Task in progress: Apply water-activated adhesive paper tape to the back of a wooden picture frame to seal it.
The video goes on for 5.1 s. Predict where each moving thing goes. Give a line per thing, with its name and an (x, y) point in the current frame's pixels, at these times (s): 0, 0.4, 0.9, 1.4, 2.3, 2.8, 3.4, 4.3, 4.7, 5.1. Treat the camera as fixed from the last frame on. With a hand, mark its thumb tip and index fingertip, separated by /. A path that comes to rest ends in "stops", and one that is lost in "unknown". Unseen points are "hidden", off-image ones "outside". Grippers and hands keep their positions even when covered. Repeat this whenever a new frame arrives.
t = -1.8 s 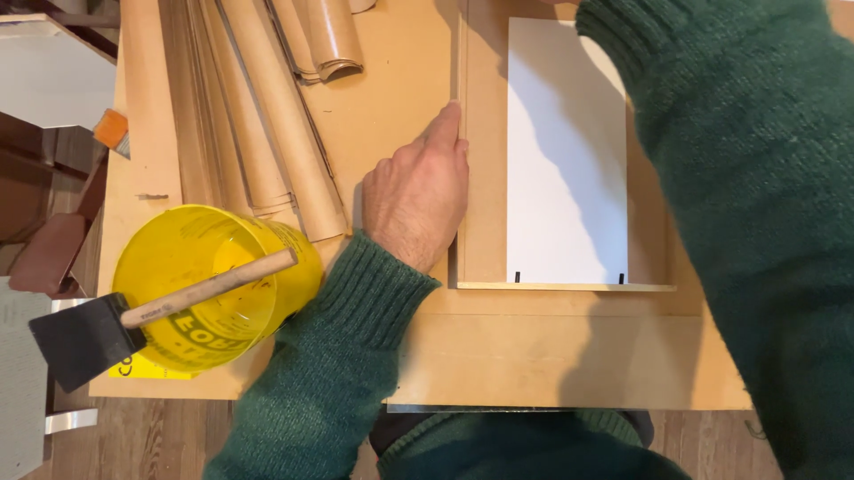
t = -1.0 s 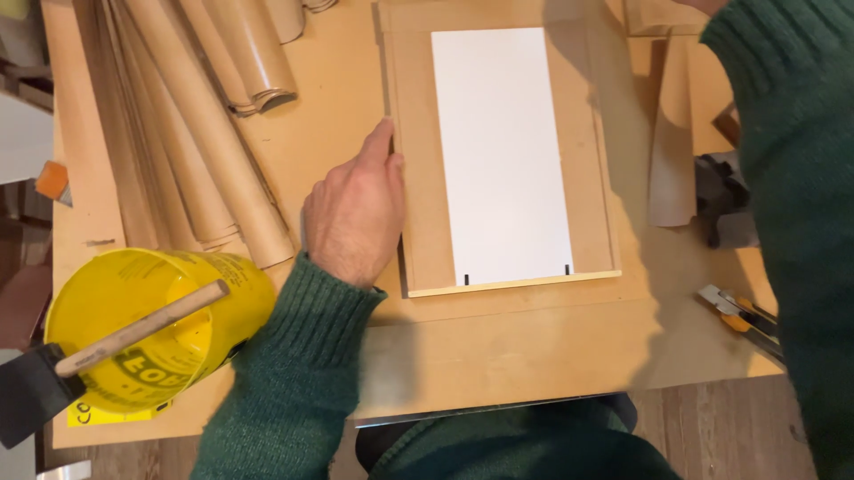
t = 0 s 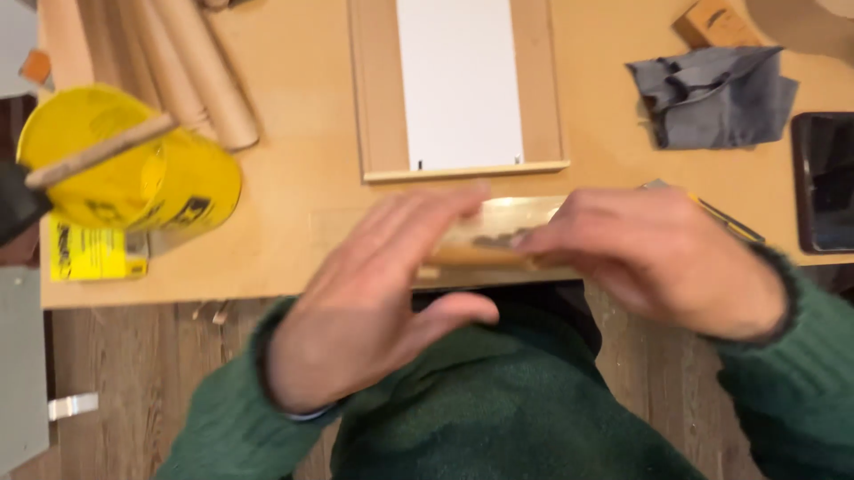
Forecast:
brown paper tape strip: (483, 257) (482, 271) (473, 253) (473, 251) (419, 262) (457, 258) (467, 261) (478, 254) (485, 255) (479, 248)
black foam brush with wooden handle: (64, 167) (64, 167) (64, 167) (64, 167) (82, 158) (289, 200) (478, 238) (636, 251) (499, 238) (669, 235)
left hand: (493, 319)/(473, 188) (410, 265)/(404, 256) (395, 248)/(382, 246) (383, 258)/(390, 249) (391, 291)/(388, 287) (383, 292)/(385, 266) (386, 289)/(392, 258) (389, 310)/(395, 273) stops
right hand: (557, 264)/(530, 244) (560, 263)/(563, 220) (550, 234)/(578, 196) (547, 239)/(578, 206) (184, 190)/(165, 166) (292, 142)/(275, 105) (498, 242)/(499, 230) (652, 251)/(652, 250) (516, 234)/(541, 221) (673, 230)/(699, 241)

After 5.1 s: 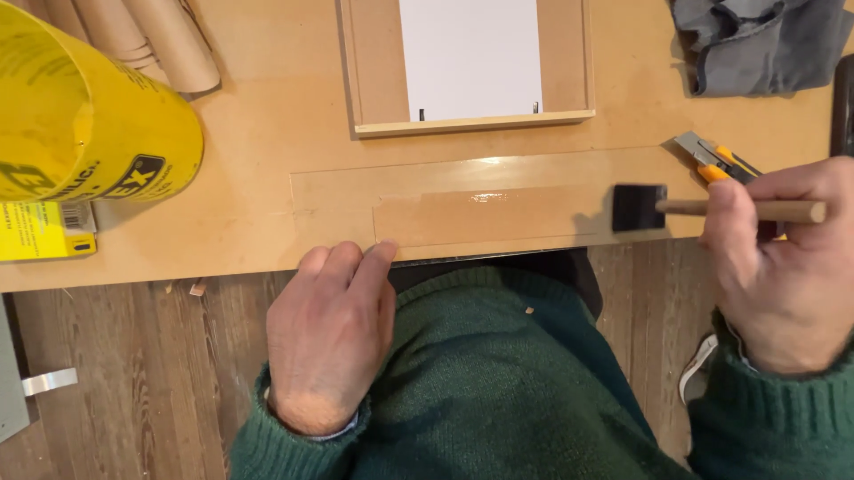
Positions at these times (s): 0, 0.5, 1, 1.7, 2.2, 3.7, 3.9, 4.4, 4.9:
black foam brush with wooden handle: (705, 208) (690, 205) (697, 237) (507, 224) (476, 231) (731, 221) (692, 229) (769, 238) (421, 229)
left hand: (380, 281)/(389, 246) (440, 334)/(444, 321) (431, 292)/(414, 296) (426, 288)/(421, 281) (425, 288)/(421, 284) (426, 278)/(411, 281) (427, 277)/(412, 280) (429, 276)/(412, 281) (428, 277)/(418, 274)
right hand: (711, 202)/(738, 215) (710, 184)/(731, 200) (713, 225)/(730, 238) (497, 239)/(506, 222) (443, 251)/(442, 233) (766, 213)/(765, 224) (743, 211)/(741, 222) (792, 228)/(805, 231) (408, 267)/(424, 255)

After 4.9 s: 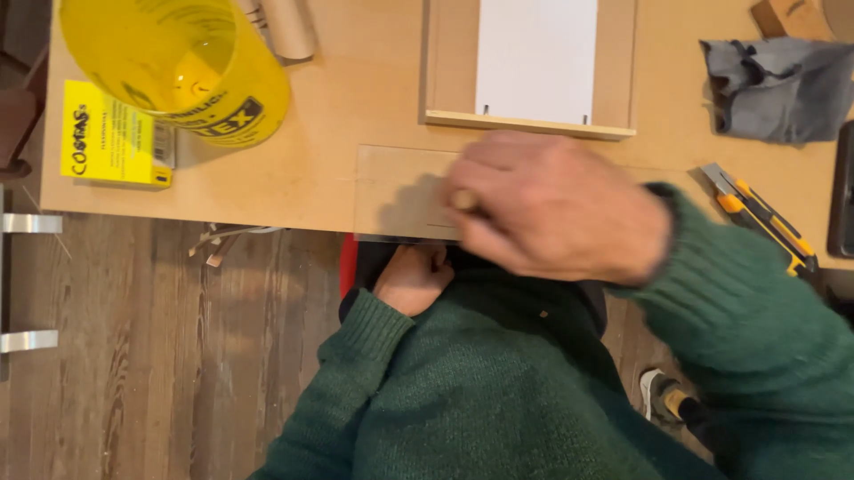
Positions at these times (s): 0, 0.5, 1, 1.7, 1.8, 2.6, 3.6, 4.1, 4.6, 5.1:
brown paper tape strip: (438, 207) (438, 207) (438, 207) (438, 207) (438, 207) (551, 173) (805, 251) (708, 278) (605, 105) (550, 101)
black foam brush with wooden handle: (463, 201) outside (126, 29) (120, 49) stops
left hand: (446, 270)/(436, 267) (443, 270)/(432, 270) (439, 268)/(429, 268) (441, 275)/(426, 277) (441, 277)/(427, 279) (560, 243)/(534, 225) (677, 370)/(722, 342) (557, 378)/(597, 345) (432, 92)/(424, 92) (421, 107)/(412, 107)
right hand: (463, 216)/(477, 208) (310, 48)/(324, 29) (379, 55)/(380, 27) (741, 204)/(639, 230) (730, 198)/(632, 225) (672, 211)/(580, 231) (601, 280)/(618, 180) (575, 233)/(598, 189) (659, 145)/(660, 131) (632, 128)/(638, 132)

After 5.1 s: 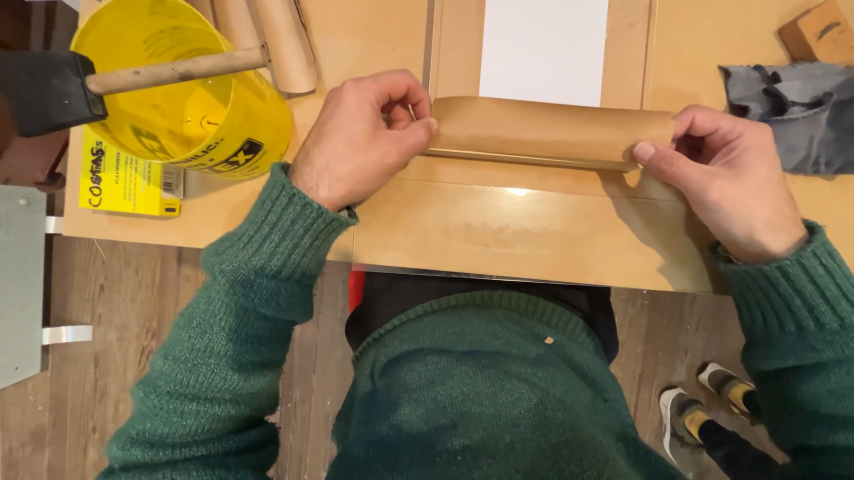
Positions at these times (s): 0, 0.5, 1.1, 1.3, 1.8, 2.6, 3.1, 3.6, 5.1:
brown paper tape strip: (550, 132) (550, 133) (550, 134) (548, 134) (547, 135) (543, 137) (538, 136) (537, 138) (528, 160)
left hand: (427, 125)/(418, 125) (424, 128)/(415, 126) (425, 131)/(416, 127) (426, 132)/(415, 126) (426, 133)/(415, 129) (426, 132)/(415, 129) (425, 133)/(406, 120) (426, 133)/(406, 122) (461, 346)/(425, 335)
right hand: (643, 152)/(650, 157) (636, 155)/(652, 161) (635, 155)/(653, 161) (635, 154)/(652, 159) (633, 155)/(651, 159) (631, 157)/(647, 160) (627, 158)/(650, 161) (626, 160)/(650, 162) (450, 168)/(449, 43)

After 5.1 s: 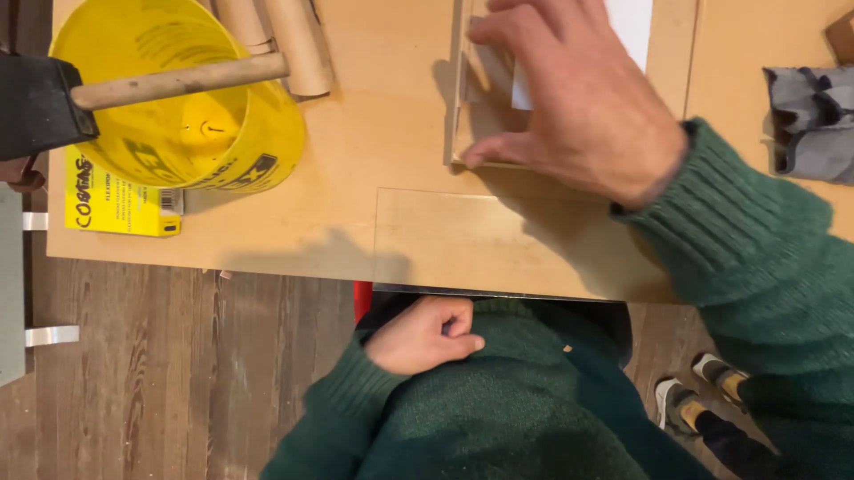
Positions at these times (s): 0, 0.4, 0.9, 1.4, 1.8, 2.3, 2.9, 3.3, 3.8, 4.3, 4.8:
grey cloth rag: (813, 123) (813, 123) (813, 123) (813, 123) (813, 123) (813, 123) (813, 123) (813, 123) (813, 123) (813, 123) (848, 132)
left hand: (480, 348)/(442, 337) (483, 323)/(448, 322) (477, 316)/(444, 320) (469, 311)/(458, 315) (473, 311)/(471, 299) (471, 310)/(464, 310) (472, 307)/(462, 309) (475, 306)/(462, 313) (473, 309)/(447, 312) (477, 311)/(458, 314) (476, 312)/(455, 323)
right hand: (478, 167)/(484, 28) (481, 88)/outside (557, 184)/(585, 30) (671, 204)/(785, 41) (690, 185)/(817, 32) (700, 142)/(818, 41) (682, 188)/(793, 82) (674, 200)/(780, 51) (464, 167)/(473, 4) (847, 132)/outside (848, 162)/outside

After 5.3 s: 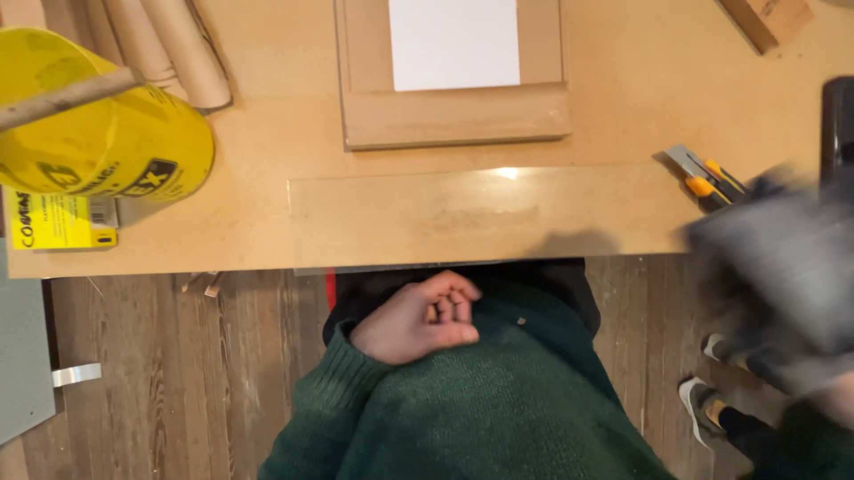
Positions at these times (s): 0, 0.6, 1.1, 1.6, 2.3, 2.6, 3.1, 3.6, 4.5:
grey cloth rag: (585, 174) (374, 323) (419, 322) (457, 325) (436, 306) (413, 308) stops
left hand: (473, 334)/(472, 303) (381, 316)/(398, 303) (410, 324)/(418, 298) (445, 338)/(438, 306) (414, 299)/(410, 274) (332, 245)/(336, 235) (335, 65)/(328, 78) stops

